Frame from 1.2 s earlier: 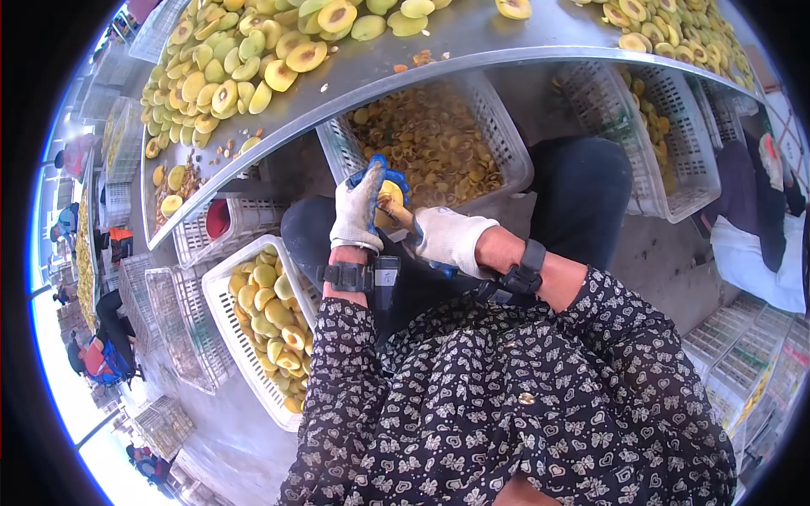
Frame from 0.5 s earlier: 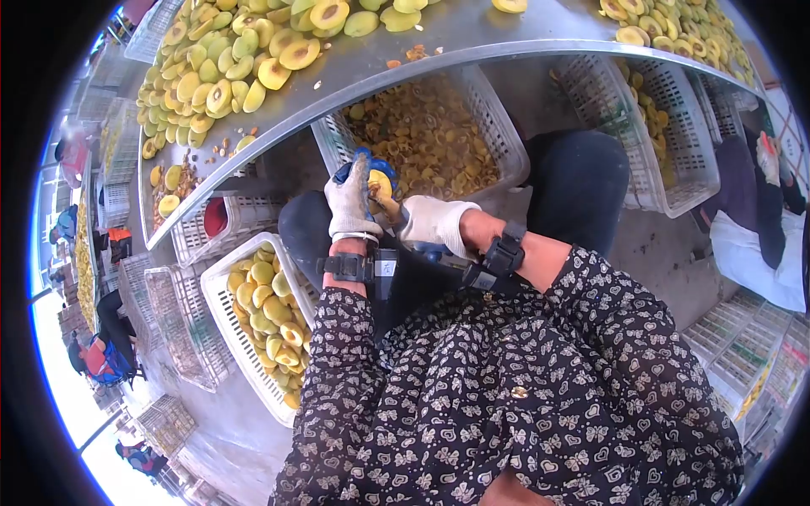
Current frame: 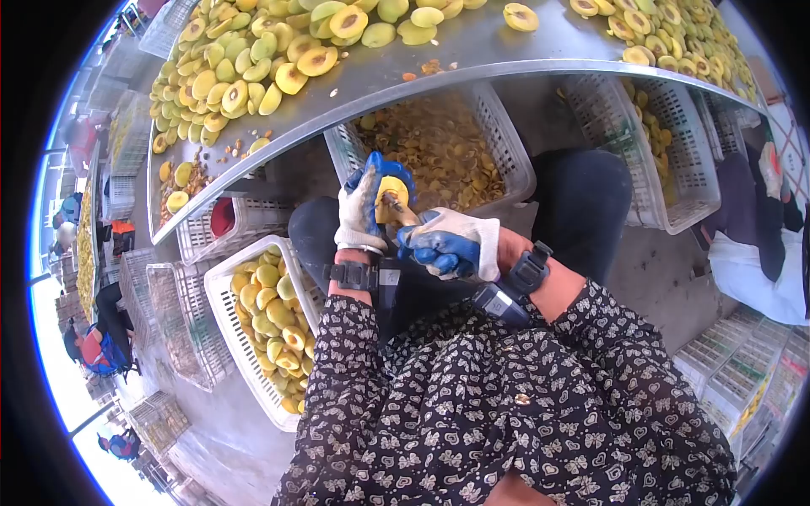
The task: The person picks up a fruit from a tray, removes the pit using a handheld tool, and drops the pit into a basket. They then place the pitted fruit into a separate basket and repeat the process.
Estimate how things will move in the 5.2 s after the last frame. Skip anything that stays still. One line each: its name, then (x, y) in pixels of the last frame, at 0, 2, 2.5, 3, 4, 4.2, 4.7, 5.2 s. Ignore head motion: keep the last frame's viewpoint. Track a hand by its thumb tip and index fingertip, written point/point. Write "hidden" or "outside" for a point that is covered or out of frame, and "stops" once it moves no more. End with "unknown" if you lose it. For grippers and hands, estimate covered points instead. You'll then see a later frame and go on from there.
wooden-handled pitting tool: (405, 215) (407, 215) (407, 229) (406, 225) (394, 227) (409, 228) (409, 232) (431, 235)
yellow peach half: (392, 194) (400, 195) (401, 202) (404, 199) (397, 193) (410, 202) (410, 204) (429, 216)
left hand: (375, 160)/(392, 169) (392, 184)/(396, 189) (391, 175)/(399, 179) (390, 173)/(398, 174) (381, 172)/(384, 170) (401, 175)/(407, 176) (394, 181)/(404, 176) (418, 199)/(427, 191)
right hand: (410, 237)/(414, 243) (411, 224)/(404, 237) (412, 248)/(403, 253) (416, 234)/(408, 248) (419, 242)/(399, 249) (434, 248)/(408, 251) (424, 247)/(405, 267) (447, 237)/(436, 260)

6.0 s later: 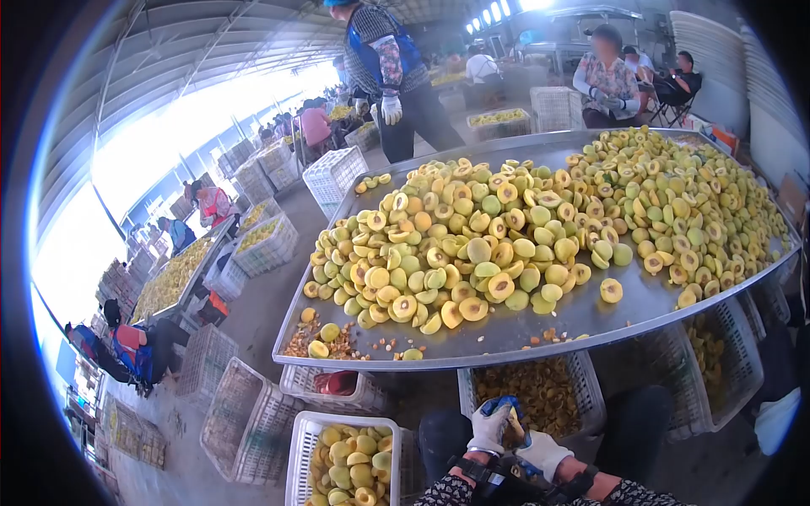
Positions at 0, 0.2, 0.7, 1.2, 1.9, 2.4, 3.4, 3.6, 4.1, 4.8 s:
wooden-handled pitting tool: (518, 429) (529, 408) (544, 422) (538, 421) (550, 405) (509, 406) (525, 385) (519, 423) (510, 428) (512, 442)
yellow peach half: (511, 416) (498, 406) (352, 353) (347, 349) (341, 344) stops
yellow peach half: (404, 307) (404, 307) (404, 307) (404, 307) (404, 327) (477, 395) (502, 416) (496, 412) (499, 410) (503, 424)
left hand: (510, 403)/(512, 399) (486, 392)/(490, 390) (341, 340)/(338, 334) (355, 315)/(346, 308) (392, 324)/(400, 318) (446, 375)/(471, 366) (492, 399)/(507, 394) (477, 395)/(502, 389) (482, 399)/(496, 397) (497, 403)/(504, 406)
right hand: (510, 450)/(518, 449) (526, 432)/(536, 422) (539, 442)/(550, 438) (534, 439)/(544, 434) (540, 422)/(548, 423) (514, 430)/(525, 417) (522, 414)/(531, 406) (520, 442)/(533, 432) (510, 451)/(519, 442) (512, 457)/(512, 462)

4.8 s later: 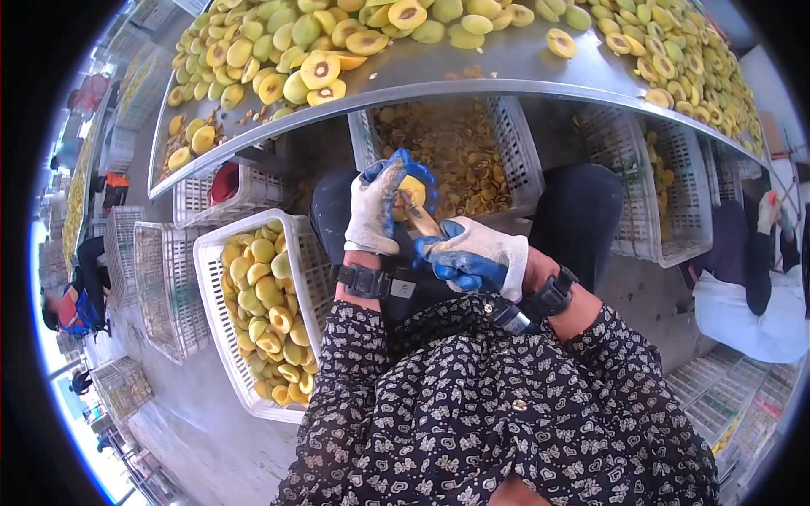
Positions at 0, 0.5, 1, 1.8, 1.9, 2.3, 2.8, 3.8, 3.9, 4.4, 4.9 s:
wooden-handled pitting tool: (423, 221) (426, 197) (432, 184) (464, 200) (464, 191) (470, 183) (410, 183) (403, 199) (404, 201) (424, 217) (425, 226)
yellow peach half: (410, 194) (420, 174) (401, 156) hidden hidden hidden hidden hidden hidden hidden hidden
yellow peach half: (320, 70) (320, 70) (320, 70) (320, 70) (320, 70) (306, 62) (376, 169) (389, 176) (393, 176) (414, 195) (416, 201)
left hand: (396, 161)/(409, 166) (414, 139)/(418, 149) (384, 123)/(402, 128) (249, 153)/(233, 146) (298, 88)/(275, 71) (318, 60)/(315, 50) (335, 145)/(377, 132) (358, 144)/(385, 148) (364, 142)/(389, 150) (417, 154)/(425, 176) (413, 164)/(425, 178)
right hand: (425, 246)/(426, 255) (442, 217)/(438, 232) (449, 202)/(436, 221) (474, 217)/(477, 206) (469, 210)/(472, 200) (466, 204)/(475, 200) (421, 217)/(437, 197) (424, 233)/(429, 221) (425, 236)/(429, 226) (437, 234)/(429, 248) (432, 241)/(425, 255)

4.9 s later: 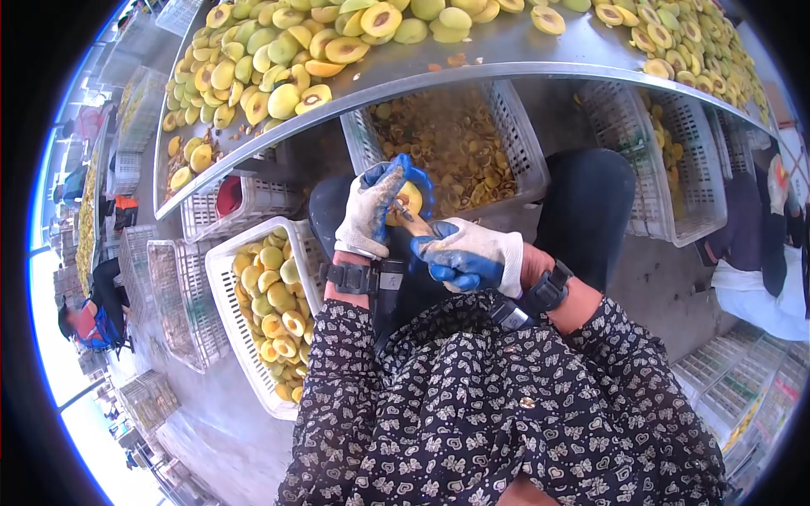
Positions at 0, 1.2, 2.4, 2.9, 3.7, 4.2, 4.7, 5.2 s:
wooden-handled pitting tool: (415, 225) (461, 187) (398, 169) (395, 185) (390, 193) (400, 194) (397, 193) (403, 189)
yellow peach half: (283, 101) (283, 101) (354, 159) (375, 169) (375, 175) (389, 174) (383, 174) (374, 178)
left hand: (400, 162)/(415, 174) (238, 282)/(227, 287) (303, 145)/(340, 118) (337, 144)/(363, 130) (333, 153)/(366, 145) (356, 145)/(376, 147) (349, 149)/(370, 147) (331, 148)/(355, 146)
right hand: (423, 239)/(418, 254) (468, 203)/(475, 198) (409, 204)/(424, 188) (411, 223)/(422, 213) (411, 225)/(415, 219) (419, 232)/(424, 220) (421, 225)/(424, 216) (413, 223)/(423, 213)

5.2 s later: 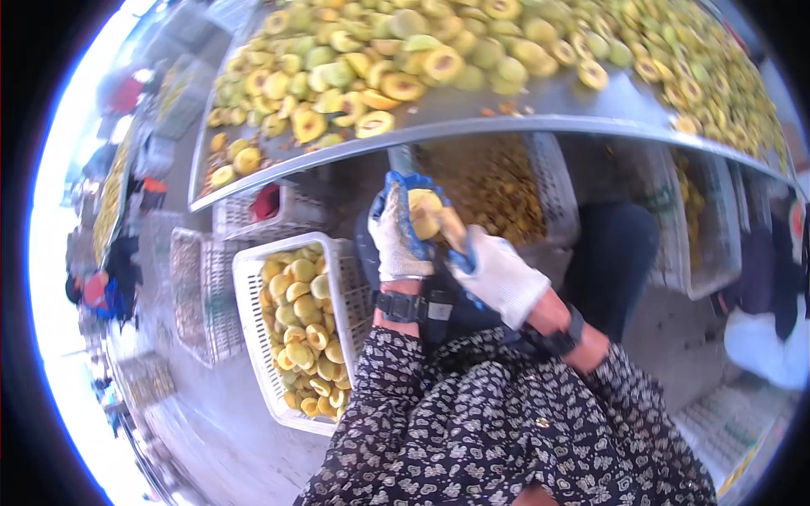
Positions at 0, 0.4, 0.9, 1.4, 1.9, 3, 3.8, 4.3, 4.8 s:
wooden-handled pitting tool: (452, 228) (502, 220) (485, 230) (478, 215) (440, 200) (444, 235) (487, 217) (498, 251) (495, 231)
yellow peach half: (424, 213) (254, 187) (250, 171) (248, 159) stops
yellow peach half: (309, 125) (309, 125) (309, 125) (300, 122) (362, 200) (432, 209) (384, 202) hidden hidden
yellow peach half: (375, 125) (375, 125) (375, 125) (375, 125) (375, 125) (375, 125) (375, 125) (375, 125) (374, 104)
left hand: (389, 179)/(411, 180) (233, 180)/(235, 171) (282, 120)/(264, 114) (291, 114)/(290, 113) (318, 185)/(347, 165) (410, 171)/(436, 183) (358, 173)/(373, 171) (319, 162)/(304, 158) (378, 106)/(356, 103)
right hand: (458, 260)/(467, 252) (499, 254)/(507, 250) (480, 254)/(493, 254) (479, 245)/(490, 243) (442, 239)/(455, 229) (445, 269)/(451, 263) (495, 240)/(490, 255) (497, 258)/(501, 258) (497, 252)/(499, 249)

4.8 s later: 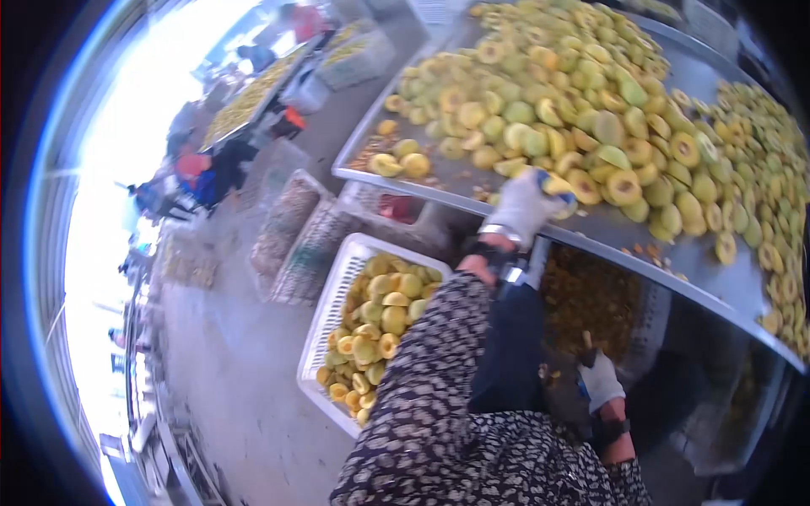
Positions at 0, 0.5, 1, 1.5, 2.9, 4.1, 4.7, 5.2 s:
wooden-handled pitting tool: (587, 344) (591, 317) (569, 323) (561, 331) (573, 301) (560, 336) (568, 360) (606, 333)
yellow peach half: (558, 195) (546, 277) (564, 304) (559, 308) (557, 325) (565, 322) (572, 340) (458, 292)
left hand: (562, 200)/(543, 183) (522, 249)/(560, 255) (551, 278)/(577, 281) (547, 277)/(571, 289) (556, 292)/(575, 292) (568, 288)/(576, 302) (594, 315)/(587, 328) (457, 269)/(457, 257)
right hand: (579, 362)/(581, 360) (577, 344)/(586, 345) (555, 358)/(571, 351) (555, 364)/(560, 355) (572, 325)/(586, 319) (555, 366)/(562, 361) (572, 376)/(555, 387) (595, 349)/(603, 349)

